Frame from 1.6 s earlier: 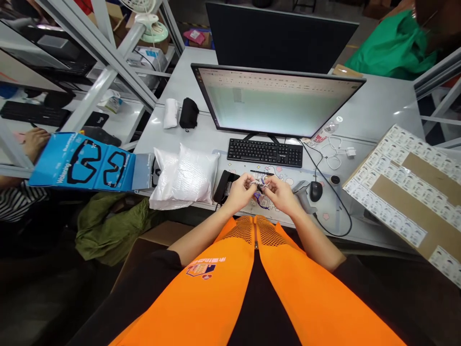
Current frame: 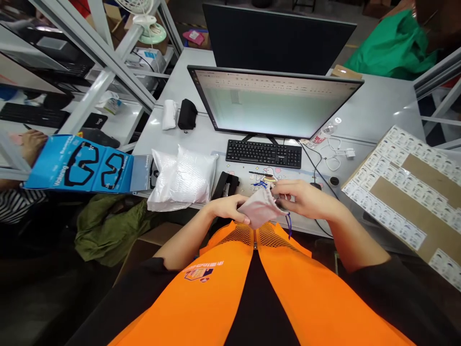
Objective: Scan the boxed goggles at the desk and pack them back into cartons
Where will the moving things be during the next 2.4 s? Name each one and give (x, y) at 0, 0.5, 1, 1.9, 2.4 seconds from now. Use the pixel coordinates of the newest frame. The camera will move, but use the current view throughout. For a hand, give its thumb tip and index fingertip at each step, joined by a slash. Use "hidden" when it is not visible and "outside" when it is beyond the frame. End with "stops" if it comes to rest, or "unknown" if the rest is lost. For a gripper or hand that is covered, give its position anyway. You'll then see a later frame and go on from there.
grey drawstring pouch with blue cord: (259, 208) (251, 189) (314, 203) (271, 195) (246, 196)
clear tinted goggles: (278, 189) (295, 178) (308, 184) (272, 188) (250, 186)
left hand: (251, 226)/(255, 218) (242, 197)/(242, 197) (245, 191)/(249, 182) (242, 189)/(243, 186) (224, 184)/(226, 182)
right hand: (277, 198)/(269, 202) (309, 171)/(305, 166) (289, 181)/(288, 171) (282, 192)/(278, 188) (254, 198)/(254, 190)

